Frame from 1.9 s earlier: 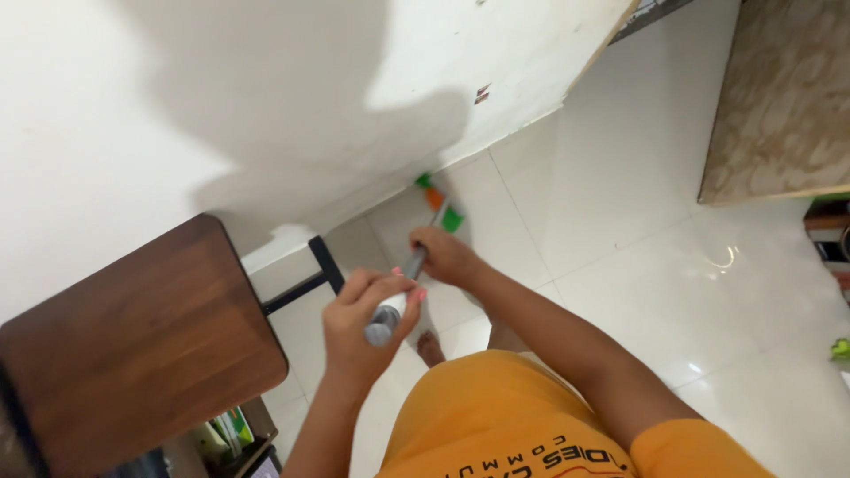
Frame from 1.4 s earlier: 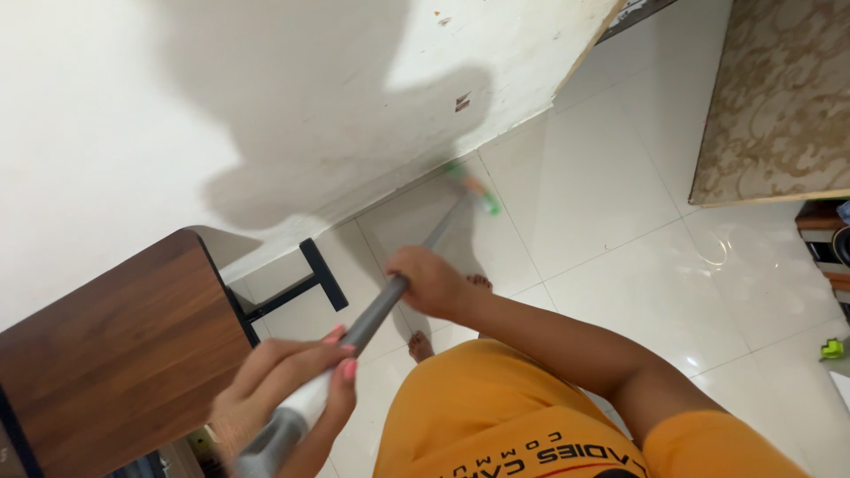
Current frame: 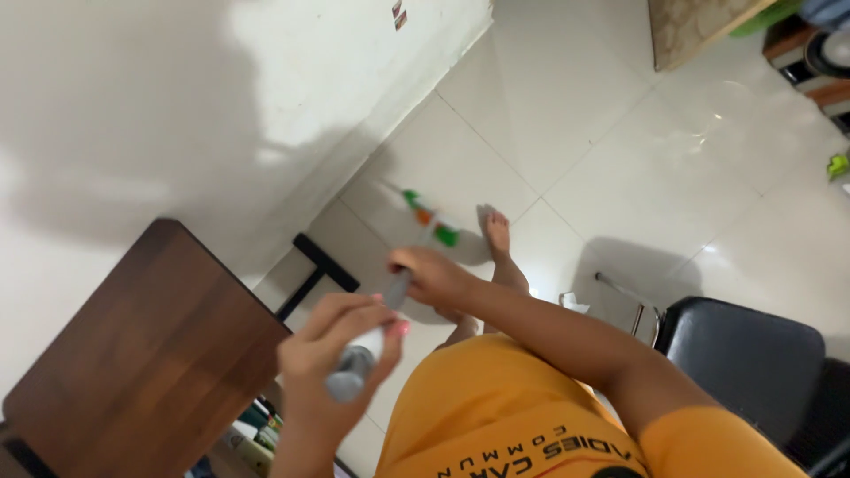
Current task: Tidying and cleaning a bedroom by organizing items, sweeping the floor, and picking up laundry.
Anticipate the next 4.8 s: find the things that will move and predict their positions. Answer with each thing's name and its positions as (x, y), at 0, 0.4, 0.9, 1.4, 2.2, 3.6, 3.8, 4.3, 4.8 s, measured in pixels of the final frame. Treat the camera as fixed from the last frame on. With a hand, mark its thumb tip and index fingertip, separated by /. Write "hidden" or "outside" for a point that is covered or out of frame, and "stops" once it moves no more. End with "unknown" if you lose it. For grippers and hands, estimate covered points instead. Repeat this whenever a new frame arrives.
broom with green and orange bristles: (408, 270) (493, 196) (473, 79) (450, 51) (463, 32) stops
black chair with chrome frame: (744, 372) (744, 372) (744, 372) (744, 372) (744, 372) (744, 372) (744, 372) outside outside
left hand: (398, 329)/(388, 311) (484, 261)/(483, 248) outside outside (423, 24)/outside outside outside outside outside
right hand: (399, 288)/(395, 272) (487, 212)/(480, 205) (480, 77)/(477, 35) (442, 5)/outside (463, 41)/(467, 4) outside outside outside outside

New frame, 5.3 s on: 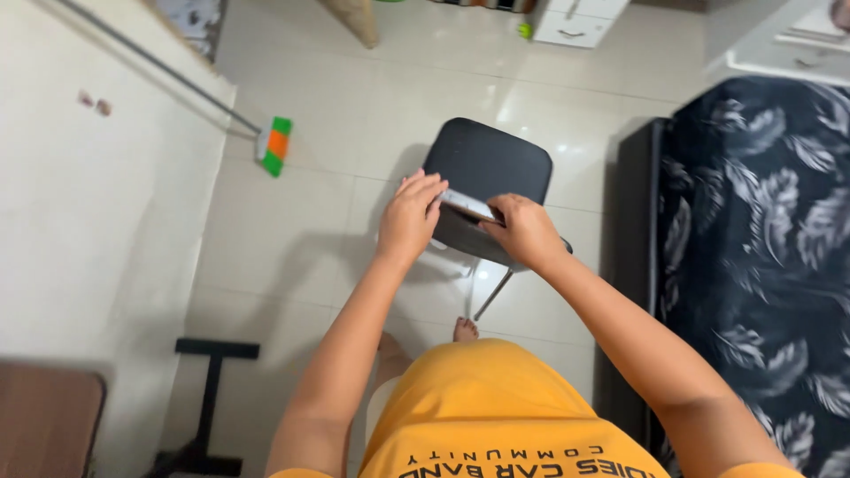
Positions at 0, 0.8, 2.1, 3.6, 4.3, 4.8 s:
black chair with chrome frame: (489, 186) (314, 228) (168, 256) (83, 265) (59, 256) outside
left hand: (437, 204)/(445, 186) (241, 258)/(227, 249) (92, 292)/(34, 278) outside outside (12, 284)/outside
right hand: (483, 226)/(490, 209) (239, 206)/(232, 199) (96, 211)/(51, 205) (7, 214)/outside (6, 216)/outside (91, 221)/(73, 206)

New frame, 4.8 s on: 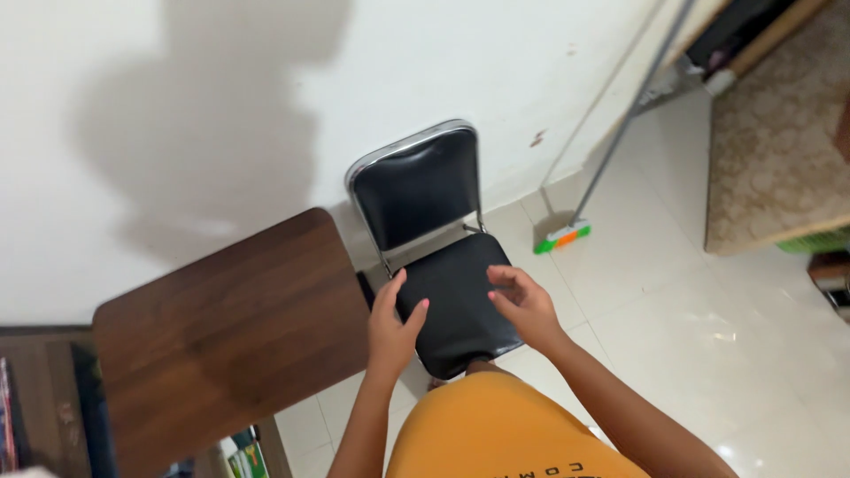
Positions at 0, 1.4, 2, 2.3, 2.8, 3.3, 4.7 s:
left hand: (424, 301)/(403, 269) outside outside outside outside outside outside
right hand: (494, 295)/(493, 272) outside outside outside outside outside outside

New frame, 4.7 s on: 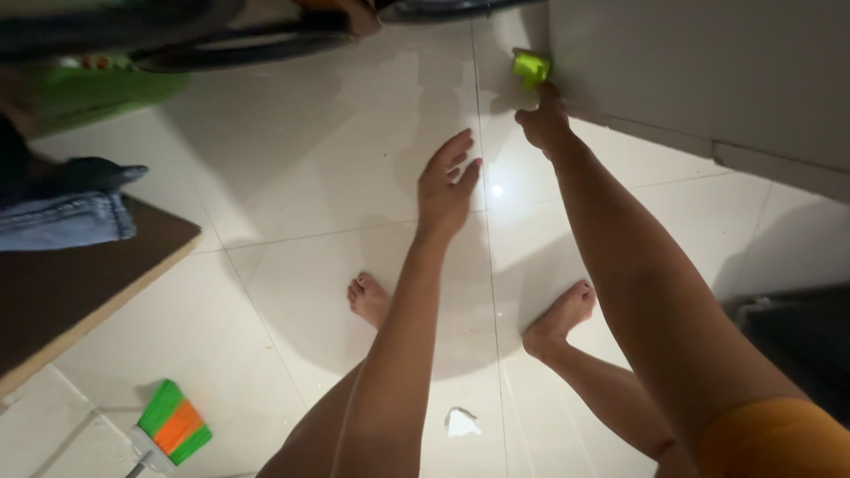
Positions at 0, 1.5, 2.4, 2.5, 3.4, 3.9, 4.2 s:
lime green corner guard: (530, 68) (849, 196) outside outside (802, 216) stops
left hand: (481, 164)/(470, 133) outside outside outside unknown
right hand: (519, 116)/(538, 83) outside outside outside unknown

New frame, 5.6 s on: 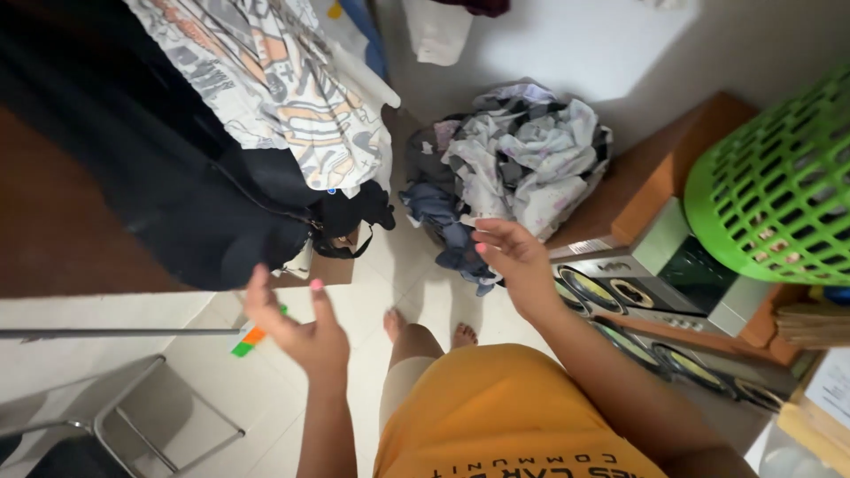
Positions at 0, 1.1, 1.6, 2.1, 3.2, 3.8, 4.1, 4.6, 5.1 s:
wooden door: (80, 226) outside (524, 54) stops
left hand: (315, 283)/(261, 269) (336, 277)/(287, 257) (494, 218)/(481, 175) (533, 181)/(536, 144) (540, 183)/(569, 151) (547, 156)/(560, 150) (541, 167)/(565, 135) (532, 181)/(552, 149) (552, 163)/(558, 133)
right hand: (486, 249)/(485, 225) (367, 274)/(345, 232) (509, 223)/(517, 189) (550, 180)/(589, 157) (581, 168)/(578, 158) (572, 167)/(572, 163) (572, 168)/(575, 142) (540, 185)/(552, 169) (572, 164)/(591, 144)

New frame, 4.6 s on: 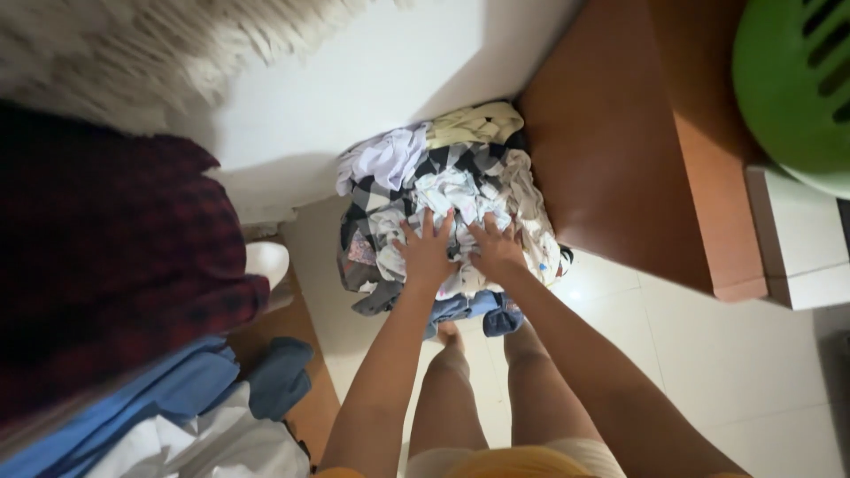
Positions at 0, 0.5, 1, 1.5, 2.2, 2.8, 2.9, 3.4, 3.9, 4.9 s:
green laundry basket full of clothes: (797, 86) (797, 86) (797, 86) (797, 86) (797, 86) (797, 86) (797, 86) (797, 86) (795, 7) (438, 227)
left hand: (459, 266)/(451, 211) (471, 325)/(444, 281) outside unknown
right hand: (471, 259)/(470, 225) (500, 321)/(505, 278) unknown

